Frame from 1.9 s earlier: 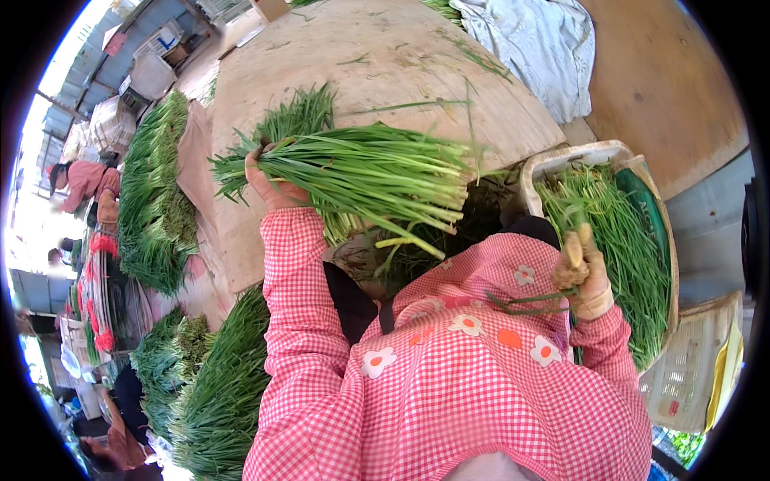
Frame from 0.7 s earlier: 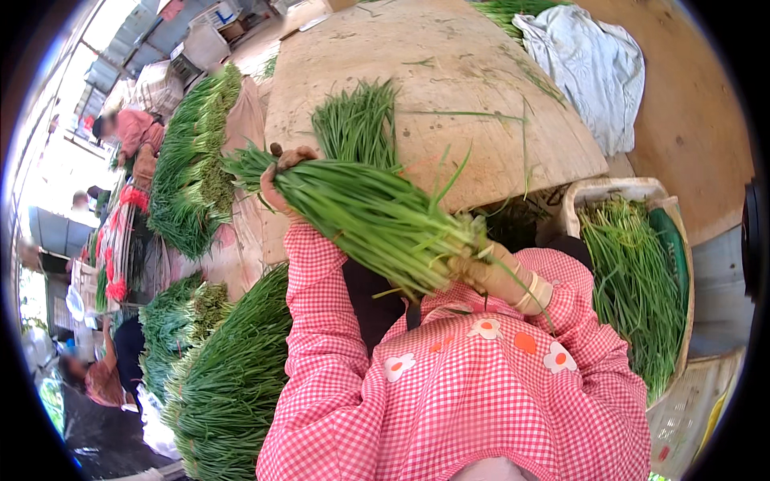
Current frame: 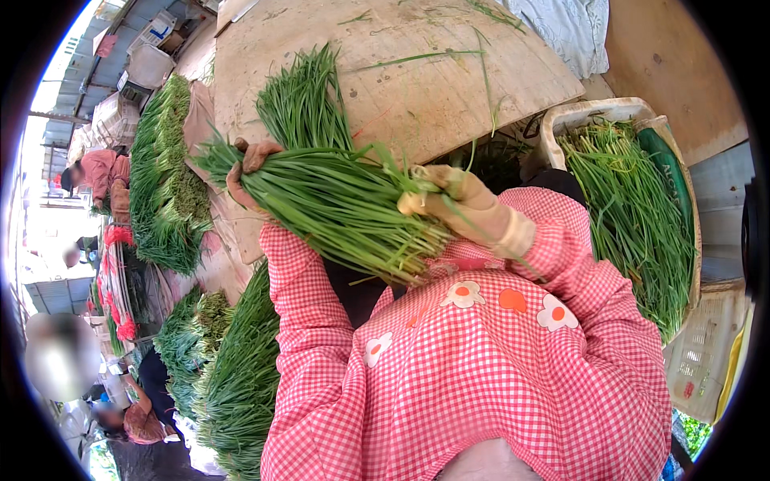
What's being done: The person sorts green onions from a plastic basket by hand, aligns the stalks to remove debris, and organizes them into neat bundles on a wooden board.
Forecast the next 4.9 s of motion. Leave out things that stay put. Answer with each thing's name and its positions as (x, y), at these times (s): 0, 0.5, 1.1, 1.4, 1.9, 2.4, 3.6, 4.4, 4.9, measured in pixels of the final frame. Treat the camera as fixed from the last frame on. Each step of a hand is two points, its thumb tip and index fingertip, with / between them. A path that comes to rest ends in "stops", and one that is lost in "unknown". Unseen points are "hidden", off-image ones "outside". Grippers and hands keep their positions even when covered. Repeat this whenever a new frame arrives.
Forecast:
bunch of green onions: (331, 202) (326, 218) (344, 187) (337, 194) (358, 177) (361, 206) (350, 203) (345, 205) (352, 212)
left hand: (233, 166)/(238, 145) (232, 175)/(242, 148) (250, 161)/(259, 158) (252, 161)/(265, 161) (270, 170)/(280, 164) (284, 206)/(291, 202) (273, 234)/(281, 220) (267, 231)/(274, 221) (275, 236)/(283, 221)
right hand: (414, 205)/(404, 200) (447, 184)/(427, 122) (518, 156)/(511, 149) (439, 214)/(429, 200) (444, 197)/(454, 161) (507, 110)/(500, 121) (481, 188)/(486, 173) (462, 169)/(457, 160) (406, 201)/(399, 197)

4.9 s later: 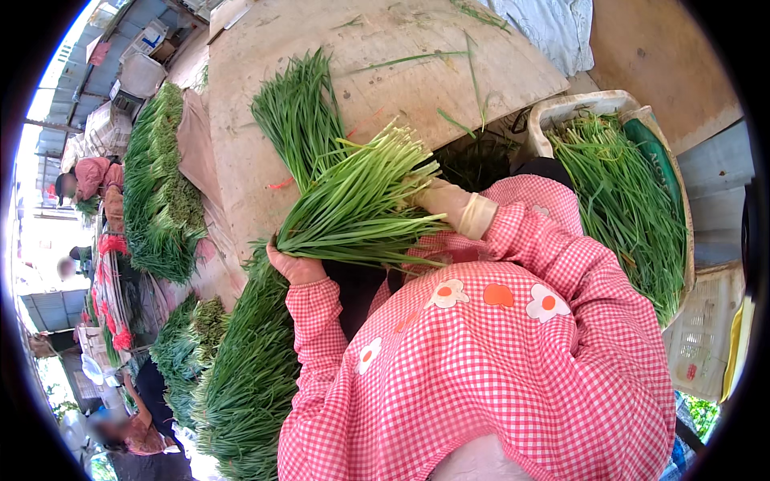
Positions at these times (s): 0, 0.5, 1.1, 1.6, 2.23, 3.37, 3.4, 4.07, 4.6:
bunch of green onions: (346, 210) (330, 200) (336, 192) (337, 206) (345, 204) (338, 198) (340, 197) (341, 200) (332, 193)
right hand: (399, 194)/(392, 192) (469, 195)/(467, 168) (505, 139)/(493, 145) (413, 247)/(418, 241) (384, 192)/(384, 205) (447, 165)/(446, 169) (454, 158)/(454, 161) (482, 168)/(458, 180) (418, 226)/(412, 222)

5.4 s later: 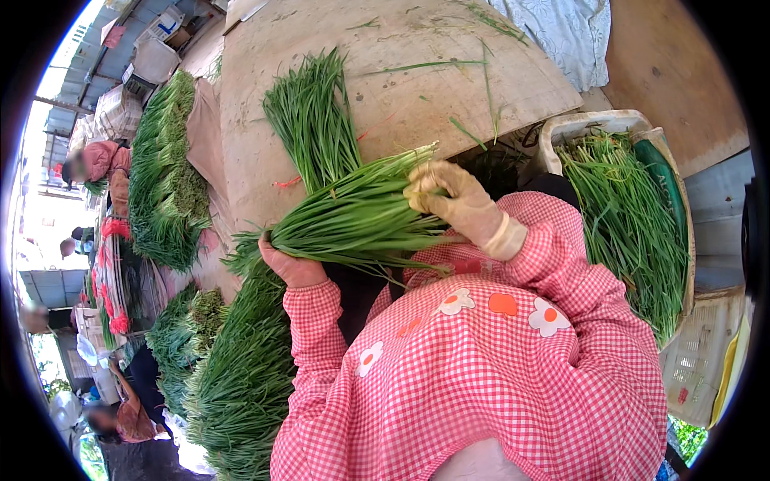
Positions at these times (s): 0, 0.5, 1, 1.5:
bunch of green onions: (343, 219) (336, 216) (325, 223) (329, 228)
left hand: (265, 232)/(273, 227) (240, 233)/(248, 228) (219, 225)/(228, 229) (226, 212)/(237, 215)
right hand: (422, 204)/(419, 190) (497, 180)/(486, 174) (448, 208)/(440, 212) (434, 225)/(405, 182)

